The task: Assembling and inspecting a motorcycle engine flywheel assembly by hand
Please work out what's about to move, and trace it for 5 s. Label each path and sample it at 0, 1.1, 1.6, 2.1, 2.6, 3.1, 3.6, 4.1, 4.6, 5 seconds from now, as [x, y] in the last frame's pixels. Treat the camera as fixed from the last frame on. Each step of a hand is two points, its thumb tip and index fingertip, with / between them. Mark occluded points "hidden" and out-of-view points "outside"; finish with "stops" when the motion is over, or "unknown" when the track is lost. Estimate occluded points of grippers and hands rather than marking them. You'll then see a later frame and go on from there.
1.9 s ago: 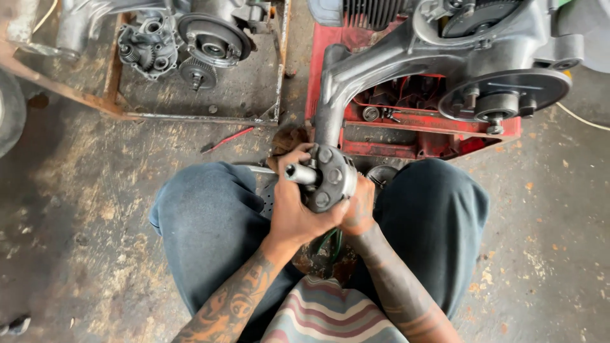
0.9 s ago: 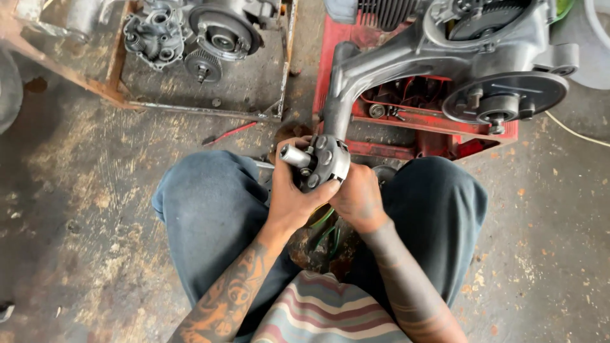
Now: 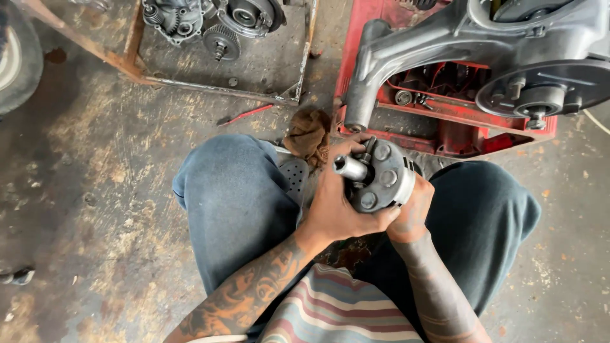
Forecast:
round metal flywheel assembly with shaft: [378, 177] [371, 162] [356, 181] [362, 172] [378, 176] [350, 183] [351, 159] [362, 153] [355, 202] [347, 190]
left hand: [393, 208]/[360, 146] [386, 187]/[354, 132] [362, 193]/[354, 143] [347, 151]/[355, 141] [311, 120]/[356, 130] [302, 125]/[368, 139] [304, 134]/[336, 123] [326, 141]/[323, 125] [344, 167]/[387, 156] [361, 164]/[373, 155]
right hand: [368, 192]/[381, 186] [368, 179]/[379, 181] [333, 229]/[347, 227] [354, 196]/[361, 189] [373, 222]/[375, 219] [333, 226]/[342, 223] [321, 195]/[325, 181] [333, 176]/[343, 149] [352, 257]/[363, 249] [337, 233]/[350, 233]

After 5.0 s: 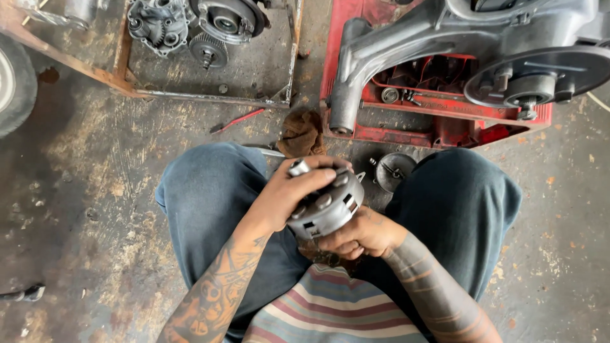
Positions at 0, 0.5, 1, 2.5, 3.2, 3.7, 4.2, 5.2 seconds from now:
round metal flywheel assembly with shaft: [326, 203] [327, 176] [332, 211] [321, 198] [332, 198] [328, 212] [339, 233] [328, 213]
left hand: [332, 178]/[346, 167] [320, 155]/[317, 147] [342, 185]/[354, 174] [320, 174]/[341, 157] [333, 178]/[347, 159] [324, 195]/[340, 171] [332, 212]/[360, 189] [324, 193]/[342, 175]
right hand: [322, 245]/[335, 244] [329, 204]/[337, 195] [326, 250]/[338, 241] [337, 243]/[340, 238] [333, 214]/[337, 205] [326, 223]/[334, 213] [344, 252]/[353, 237] [327, 247]/[326, 229]

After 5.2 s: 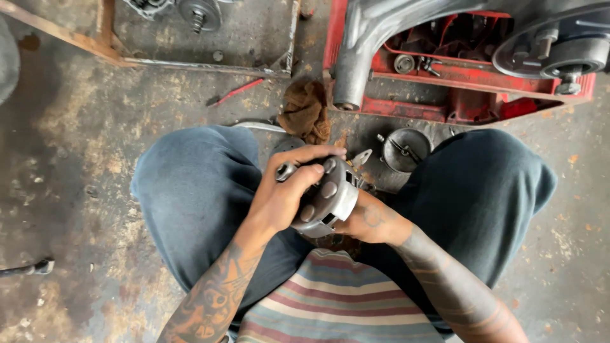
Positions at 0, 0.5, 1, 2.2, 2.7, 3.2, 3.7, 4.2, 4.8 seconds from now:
round metal flywheel assembly with shaft: [324, 195] [315, 185] [315, 184] [338, 229] [341, 184] [336, 201] [337, 169] [323, 174] [318, 168]
left hand: [317, 175]/[339, 154] [314, 153]/[341, 144] [306, 152]/[341, 155] [340, 211]/[364, 188] [319, 160]/[333, 142] [325, 179]/[344, 155] [314, 149]/[328, 132] [315, 144]/[329, 148] [315, 134]/[319, 147]
right hand: [324, 229]/[323, 210] [342, 206]/[332, 215] [360, 204]/[325, 229] [334, 183]/[349, 178] [345, 195]/[352, 191] [347, 184]/[361, 184] [355, 182]/[362, 174] [343, 203]/[334, 207] [362, 169]/[350, 210]

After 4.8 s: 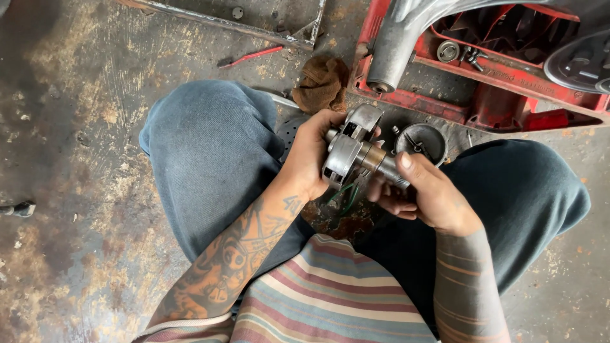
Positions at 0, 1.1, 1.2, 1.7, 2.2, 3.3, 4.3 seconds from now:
round metal flywheel assembly with shaft: [352, 146] [353, 142] [355, 157] [348, 146] [353, 174] [355, 152] [349, 145]
left hand: [356, 108]/[355, 123] [337, 110]/[356, 92] [347, 127]/[372, 106] [325, 129]/[345, 108] [356, 152]/[382, 134] [346, 125]/[365, 107] [328, 126]/[355, 90]
right hand: [403, 154]/[376, 195] [380, 181]/[377, 181] [374, 206]/[366, 196] [357, 166]/[366, 151] [346, 200]/[353, 186] [353, 180]/[364, 169] [395, 139]/[384, 162]

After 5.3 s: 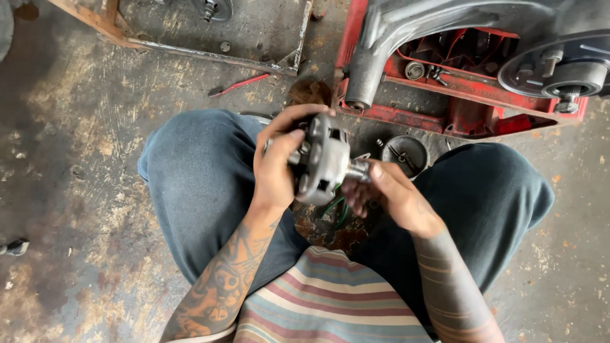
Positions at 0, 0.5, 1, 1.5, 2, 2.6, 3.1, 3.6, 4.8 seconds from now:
round metal flywheel assembly with shaft: [323, 159] [348, 201] [343, 170] [323, 159] [327, 178] [318, 157] [308, 150] [320, 180] [306, 160]
left hand: [301, 138]/[327, 109] [344, 209]/[367, 165] [306, 143]/[340, 118] [305, 115]/[324, 117] [320, 166]/[331, 117] [287, 129]/[308, 93] [280, 116]/[304, 92] [306, 178]/[331, 124] [279, 134]/[308, 110]
right hand: [372, 166]/[351, 188] [369, 170]/[356, 174] [396, 168]/[376, 172] [354, 203]/[374, 172] [360, 156]/[355, 197] [366, 162]/[347, 172] [353, 173]/[345, 168] [355, 149]/[350, 183] [360, 172]/[343, 192]

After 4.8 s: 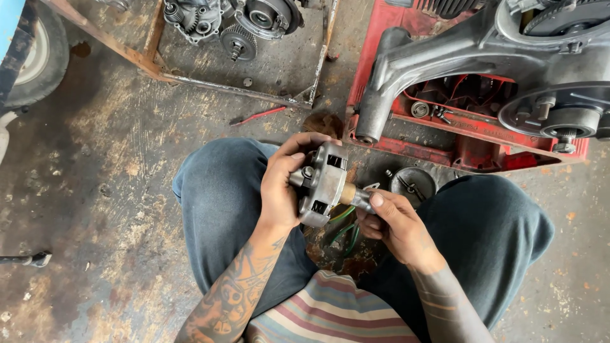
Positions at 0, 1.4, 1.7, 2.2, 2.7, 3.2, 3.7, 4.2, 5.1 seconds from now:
right hand: [374, 196]/[358, 215] [370, 209]/[363, 210] [362, 217]/[370, 192] [382, 208]/[366, 208] [366, 220]/[375, 199] [367, 220]/[374, 187] [361, 217]/[371, 194] [366, 211]/[372, 196] [378, 209]/[382, 194]

